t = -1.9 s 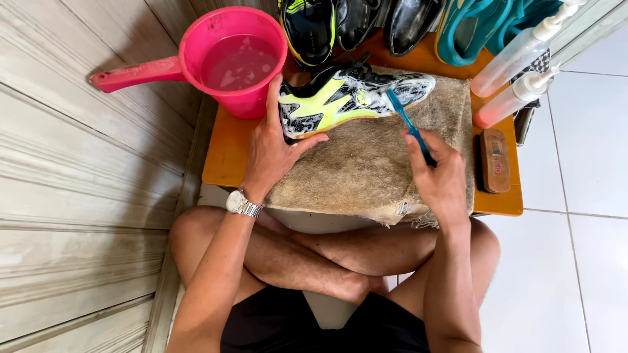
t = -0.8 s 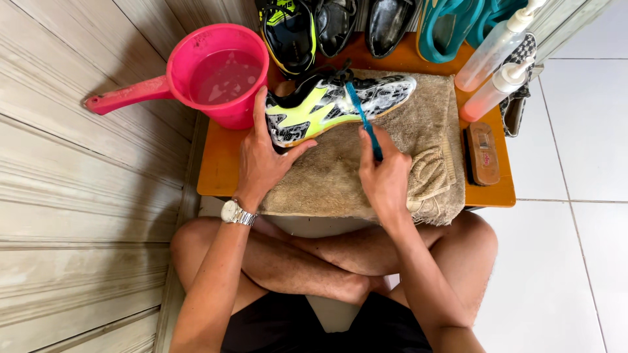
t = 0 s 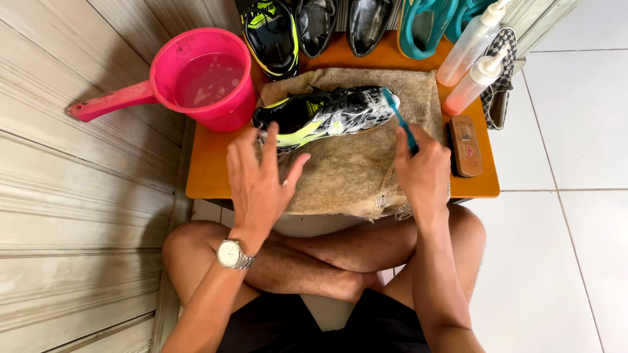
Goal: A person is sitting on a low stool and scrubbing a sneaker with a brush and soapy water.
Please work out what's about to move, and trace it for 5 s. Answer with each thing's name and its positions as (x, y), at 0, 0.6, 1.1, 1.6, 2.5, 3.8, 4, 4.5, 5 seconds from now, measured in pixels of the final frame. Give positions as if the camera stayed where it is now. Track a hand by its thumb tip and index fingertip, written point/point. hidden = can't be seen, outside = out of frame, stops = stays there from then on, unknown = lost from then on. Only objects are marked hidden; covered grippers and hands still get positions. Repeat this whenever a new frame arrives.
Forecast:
black and neon yellow sneaker: (326, 116) (334, 111) (337, 105) (328, 116) (360, 111) (338, 107) stops
blue toothbrush: (400, 120) (389, 123) (397, 127) (395, 160) (342, 154) (313, 140) (304, 145) (316, 141) (324, 137)
left hand: (309, 158)/(276, 123) (337, 97)/(322, 119) (332, 103)/(326, 111) (318, 99)/(308, 96) (344, 98)/(366, 99) (303, 158)/(277, 118) stops
right hand: (399, 130)/(394, 137) (394, 132)/(389, 134) (398, 136)/(392, 140) (398, 168)/(395, 177) (343, 163)/(346, 171) (319, 148)/(319, 148) (311, 151)/(314, 148) (326, 147)/(324, 145) (332, 145)/(328, 142)

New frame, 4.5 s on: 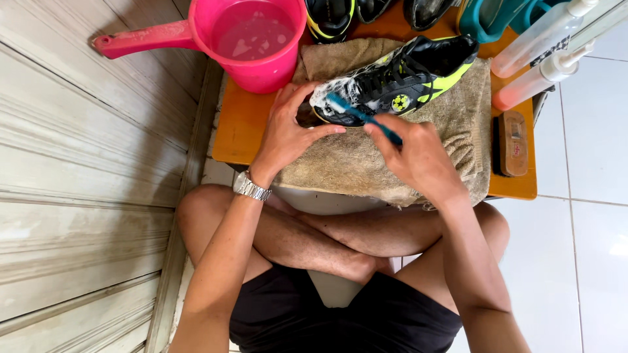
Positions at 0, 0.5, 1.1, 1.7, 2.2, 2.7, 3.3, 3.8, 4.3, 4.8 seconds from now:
black and neon yellow sneaker: (394, 82) (395, 82) (395, 82) (395, 77) (398, 69) (405, 74) (398, 70) (396, 75) stops
blue toothbrush: (365, 118) (373, 114) (367, 132) (364, 105) (285, 25) (302, 17) (350, 94) (376, 102) (369, 106) (354, 105)
left hand: (344, 131)/(323, 84) (343, 133)/(323, 85) (342, 134)/(323, 85) (345, 132)/(323, 83) (342, 125)/(324, 81) (343, 124)/(325, 86) (343, 126)/(326, 100) (343, 125)/(327, 95) (343, 126)/(321, 81) (341, 128)/(322, 78)
right hand: (377, 126)/(371, 123) (383, 124)/(376, 120) (377, 138)/(373, 134) (367, 123)/(362, 120) (278, 25)/(284, 15) (316, 30)/(321, 38) (362, 100)/(350, 97) (386, 112)/(378, 103) (378, 118)/(371, 108) (362, 117)/(355, 109)

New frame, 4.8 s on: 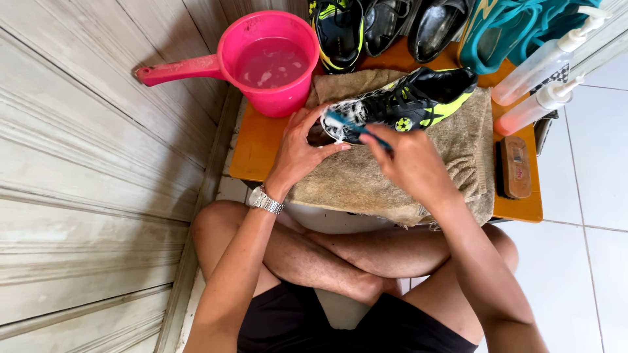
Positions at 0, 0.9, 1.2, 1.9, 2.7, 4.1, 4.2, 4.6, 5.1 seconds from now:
black and neon yellow sneaker: (398, 104) (398, 107) (398, 107) (398, 105) (399, 103) (396, 93) (395, 92) (396, 94) (396, 97)
blue toothbrush: (360, 130) (372, 157) (374, 157) (397, 150) (418, 143) (407, 140) (424, 128) (412, 142) (415, 122)
left hand: (348, 151)/(331, 106) (348, 147)/(331, 103) (349, 146)/(331, 103) (348, 144)/(329, 102) (365, 153)/(342, 107) (359, 130)/(338, 113) (359, 129)/(339, 114) (358, 131)/(338, 113) (359, 137)/(340, 110)
right hand: (367, 141)/(361, 133) (380, 161)/(374, 153) (380, 165)/(376, 156) (402, 160)/(396, 149) (421, 155)/(413, 144) (408, 149)/(403, 139) (414, 145)/(410, 137) (418, 149)/(412, 141) (417, 130)/(414, 125)

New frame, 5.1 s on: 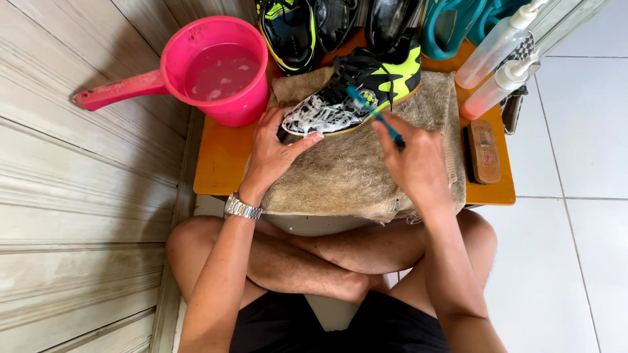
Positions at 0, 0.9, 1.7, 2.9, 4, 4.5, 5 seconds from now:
blue toothbrush: (376, 116) (387, 121) (363, 133) (328, 129) (361, 121) (367, 129) (379, 124)
left hand: (322, 136)/(301, 110) (320, 126)/(300, 110) (312, 118)/(298, 116) (311, 121)/(296, 120) stops
right hand: (379, 123)/(376, 118) (390, 133)/(382, 128) (366, 146)/(363, 149) (333, 144)/(330, 140) (368, 133)/(356, 124) (366, 141)/(362, 139) (379, 134)/(374, 131)

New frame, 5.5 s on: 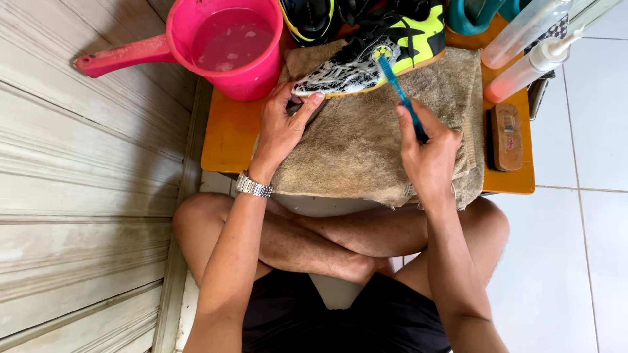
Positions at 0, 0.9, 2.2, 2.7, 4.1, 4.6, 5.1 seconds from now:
black and neon yellow sneaker: (373, 57) (371, 57) (372, 59) (374, 75) (406, 75) (365, 81) (347, 102)
blue toothbrush: (403, 98) (407, 100) (402, 103) (427, 89) (437, 131) (443, 123) (416, 131)
left hand: (323, 97)/(308, 99) (322, 97)/(308, 100) (324, 99)/(309, 96) (337, 125)/(311, 85) (421, 83)/(408, 54) (385, 62)/(375, 63) (356, 106)/(341, 89)
right hand: (397, 112)/(392, 108) (402, 115)/(396, 110) (399, 116)/(391, 112) (423, 103)/(419, 97) (434, 138)/(426, 141) (441, 134)/(431, 139) (416, 143)/(409, 141)

